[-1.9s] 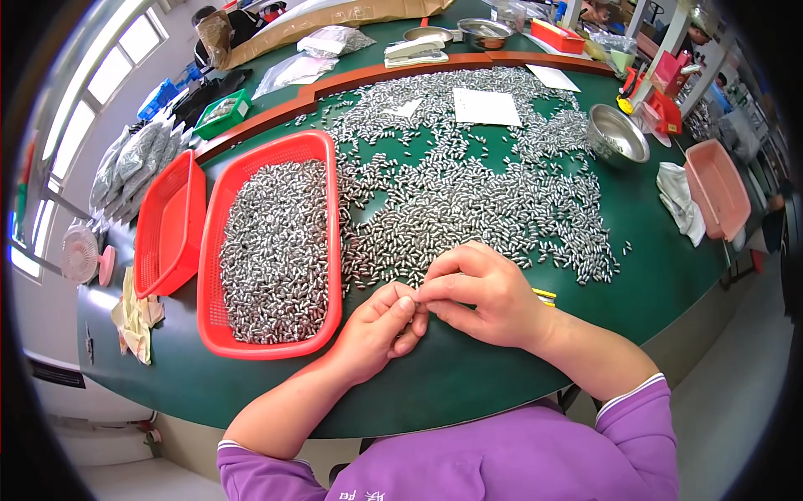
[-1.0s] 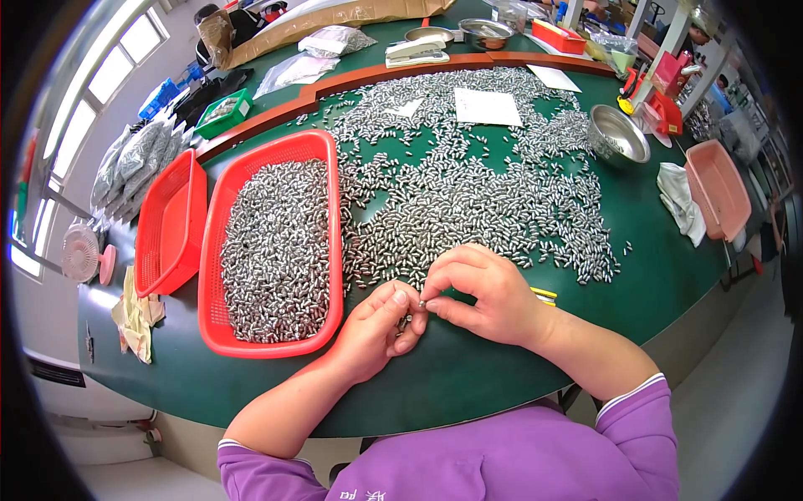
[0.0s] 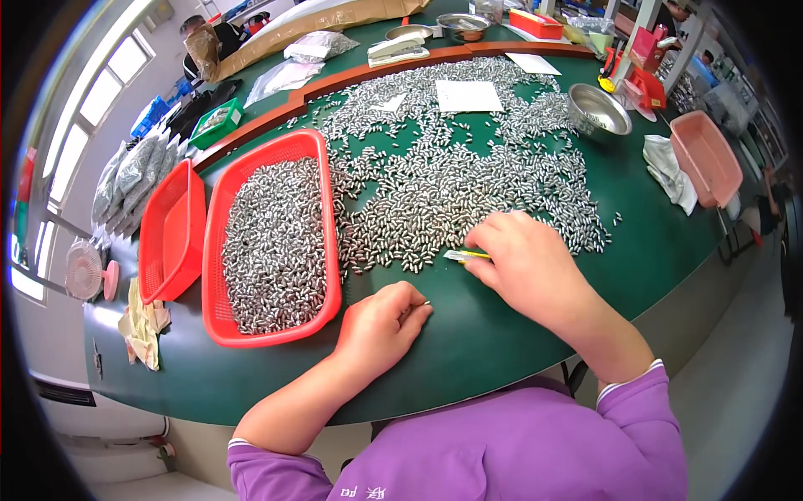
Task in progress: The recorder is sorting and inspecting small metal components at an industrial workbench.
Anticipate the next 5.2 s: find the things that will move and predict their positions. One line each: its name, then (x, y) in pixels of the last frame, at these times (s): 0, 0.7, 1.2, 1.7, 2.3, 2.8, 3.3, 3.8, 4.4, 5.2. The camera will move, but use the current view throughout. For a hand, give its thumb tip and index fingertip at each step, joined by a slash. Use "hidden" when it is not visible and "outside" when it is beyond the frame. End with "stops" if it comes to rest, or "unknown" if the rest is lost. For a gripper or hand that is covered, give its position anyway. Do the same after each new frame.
yellow utility knife: (477, 256) (478, 316) (459, 321) (460, 318) (454, 314) (446, 311) (506, 263) (543, 266) stops
small silver oval metal piece: (428, 302) (424, 308) (426, 309) (426, 309) (426, 309) (425, 308) (396, 277) (390, 273) hidden hidden
handful of small silver metal pieces: hidden hidden (403, 317) hidden hidden hidden hidden (381, 296) (366, 302) hidden
left hand: (426, 309)/(415, 304) (421, 321)/(412, 310) (420, 317)/(410, 315) (424, 317)/(409, 318) (419, 317)/(409, 316) (421, 316)/(409, 314) (393, 278)/(391, 277) (385, 269)/(389, 275) (370, 273)/(371, 282) (356, 266)/(363, 280)
right hand: (474, 263)/(478, 244) (486, 334)/(471, 297) (466, 343)/(454, 312) (469, 342)/(456, 312) (473, 339)/(456, 312) (471, 332)/(453, 313) (511, 279)/(507, 252) (467, 285)/(447, 272) (603, 295)/(605, 287) (421, 258)/(416, 240)

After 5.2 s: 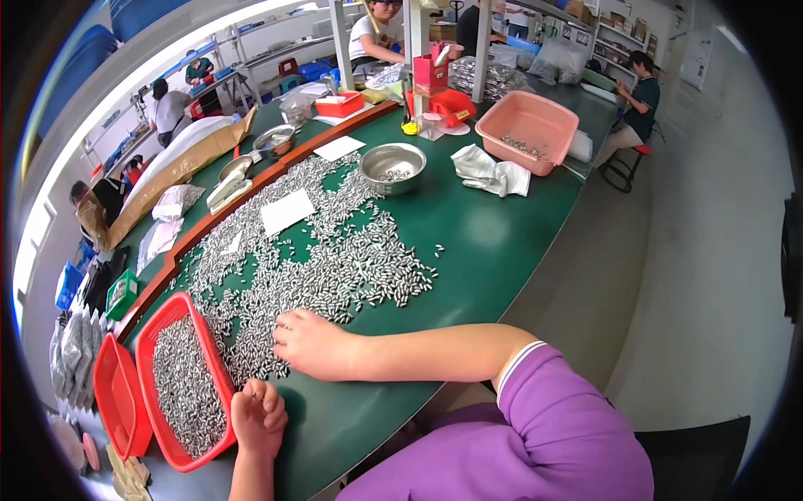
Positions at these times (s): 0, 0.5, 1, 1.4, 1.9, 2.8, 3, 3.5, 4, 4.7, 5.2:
handful of small silver metal pieces: hidden hidden hidden (278, 396) (279, 399) (283, 402) (284, 403) (283, 400) (282, 398) (283, 400) (291, 408)
left hand: (247, 387)/(257, 396) (250, 390)/(262, 399) (281, 397)/(281, 391) (284, 392)/(288, 388) (286, 392)/(292, 389) (282, 388)/(293, 389) (275, 384)/(288, 387) (282, 389)/(288, 385) (291, 390)/(292, 387) (290, 390)/(298, 388) (279, 387)/(296, 395)
right hand: (294, 363)/(284, 351) (288, 365)/(288, 363) (294, 368)/(282, 363) (289, 385)/(283, 381) (297, 391)/(290, 385) (294, 360)/(287, 354) (303, 368)/(298, 363) (302, 373)/(296, 365) (296, 391)/(284, 384) (294, 389)/(269, 376) (308, 349)/(305, 343)

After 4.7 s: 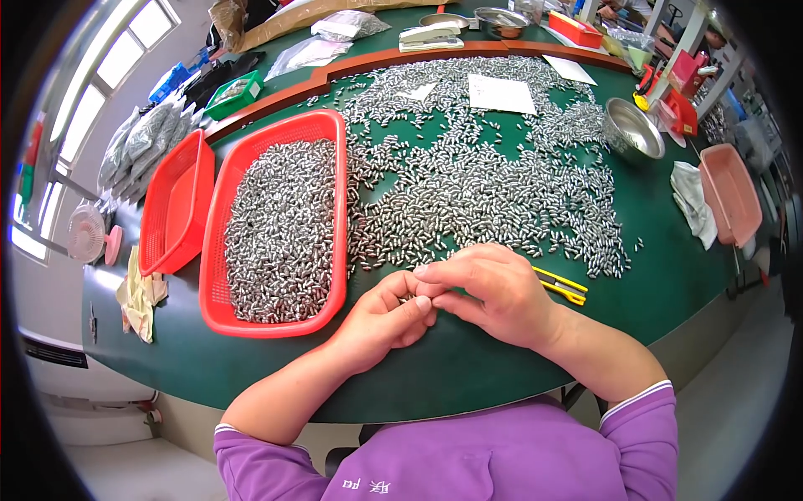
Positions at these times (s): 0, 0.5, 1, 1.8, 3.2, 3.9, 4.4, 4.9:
handful of small silver metal pieces: (404, 301) (411, 316) (405, 294) (407, 319) (404, 311) (404, 296) (406, 320) (408, 313)
left hand: (423, 295)/(430, 295) (412, 284)/(426, 303) (424, 296)/(431, 289) (420, 288)/(426, 295) (410, 284)/(422, 286) (423, 293)/(424, 296) (421, 291)/(434, 285) (412, 282)/(423, 291)
right hand: (438, 301)/(425, 275) (471, 258)/(475, 251) (458, 280)/(460, 272) (444, 297)/(442, 287) (456, 278)/(458, 268) (439, 299)/(431, 284) (440, 297)/(428, 275) (444, 288)/(435, 275)

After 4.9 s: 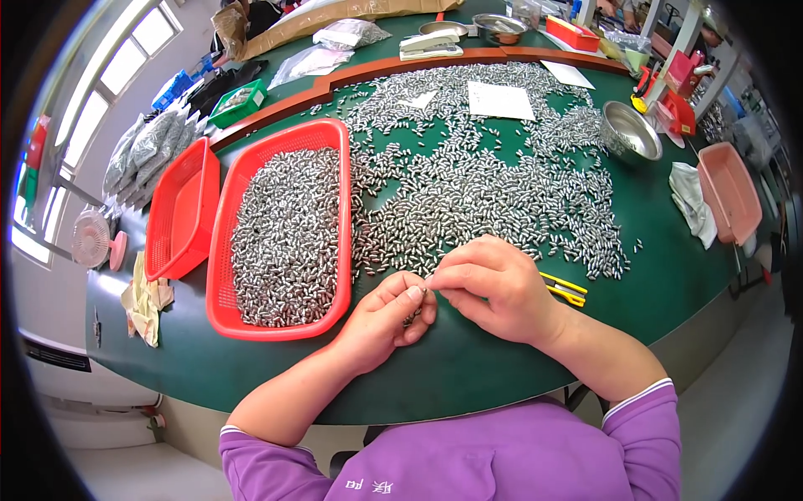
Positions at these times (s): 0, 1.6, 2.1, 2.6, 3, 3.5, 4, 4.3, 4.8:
handful of small silver metal pieces: (412, 316) (409, 299) (408, 299) (409, 300) (410, 299) (409, 306) (409, 312) (404, 307) (396, 298)
left hand: (415, 285)/(426, 294) (430, 302)/(426, 296) (427, 300)/(428, 297) (420, 299)/(428, 296) (427, 302)/(431, 298) (420, 291)/(429, 296) (411, 301)/(423, 291) (408, 296)/(414, 289) (410, 298)/(409, 294)
right hand: (447, 290)/(437, 277) (442, 305)/(442, 293) (440, 301)/(438, 292) (441, 297)/(437, 289) (442, 296)/(434, 289) (450, 292)/(441, 281) (468, 269)/(472, 260) (445, 272)/(452, 264) (429, 306)/(430, 294)

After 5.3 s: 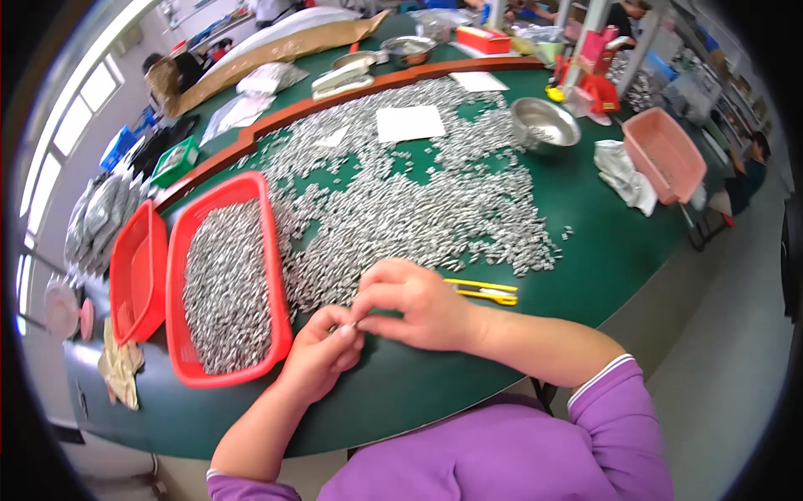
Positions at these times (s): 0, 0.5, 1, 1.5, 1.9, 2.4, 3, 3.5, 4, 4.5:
handful of small silver metal pieces: (334, 329) (339, 330) (344, 347) (339, 326) (340, 329) (339, 329) (336, 331) (333, 332) stops
left hand: (347, 329)/(350, 323) (353, 328)/(357, 324) (343, 316)/(356, 324) (348, 326)/(359, 319) (351, 325)/(359, 321) (354, 326)/(361, 322) (352, 326)/(357, 322) (348, 318)/(358, 320) (343, 313)/(354, 319) (341, 332)/(342, 327)
right hand: (366, 327)/(362, 316) (367, 326)/(355, 320) (374, 308)/(364, 304) (387, 294)/(388, 286) (386, 291)/(388, 284) (372, 323)/(366, 315) (365, 326)/(355, 319) (368, 312)/(358, 304) (375, 297)/(364, 290) (357, 334)/(357, 318)

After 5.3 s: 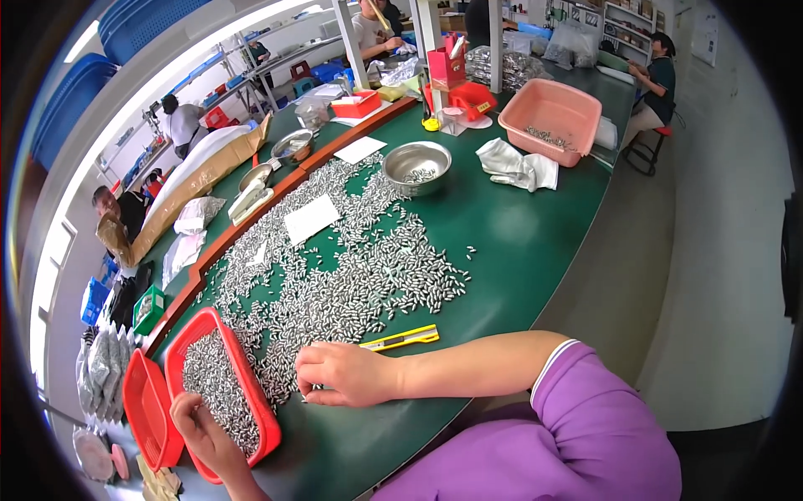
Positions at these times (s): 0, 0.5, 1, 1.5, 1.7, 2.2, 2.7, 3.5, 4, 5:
yellow utility knife: (398, 339) (398, 339) (398, 339) (398, 339) (382, 344) (384, 405) (362, 417) (361, 421) (359, 420) (368, 417)
small silver oval metal piece: (305, 401) (302, 411) hidden hidden hidden (346, 414) stops
left hand: (202, 407)/(197, 398) (263, 425)/(257, 421) (319, 421)/(302, 413) (341, 421)/(336, 417) (344, 421)/(339, 415) (341, 420)/(336, 414) (343, 422)/(336, 421) stops
right hand: (310, 401)/(313, 390) (310, 414)/(311, 404) (321, 416)/(316, 405) (372, 329)/(369, 311) (402, 349)/(398, 333) (405, 417)/(374, 396) (390, 426)/(364, 407) (384, 430)/(360, 410) (382, 424)/(352, 411) (379, 420)/(355, 409)

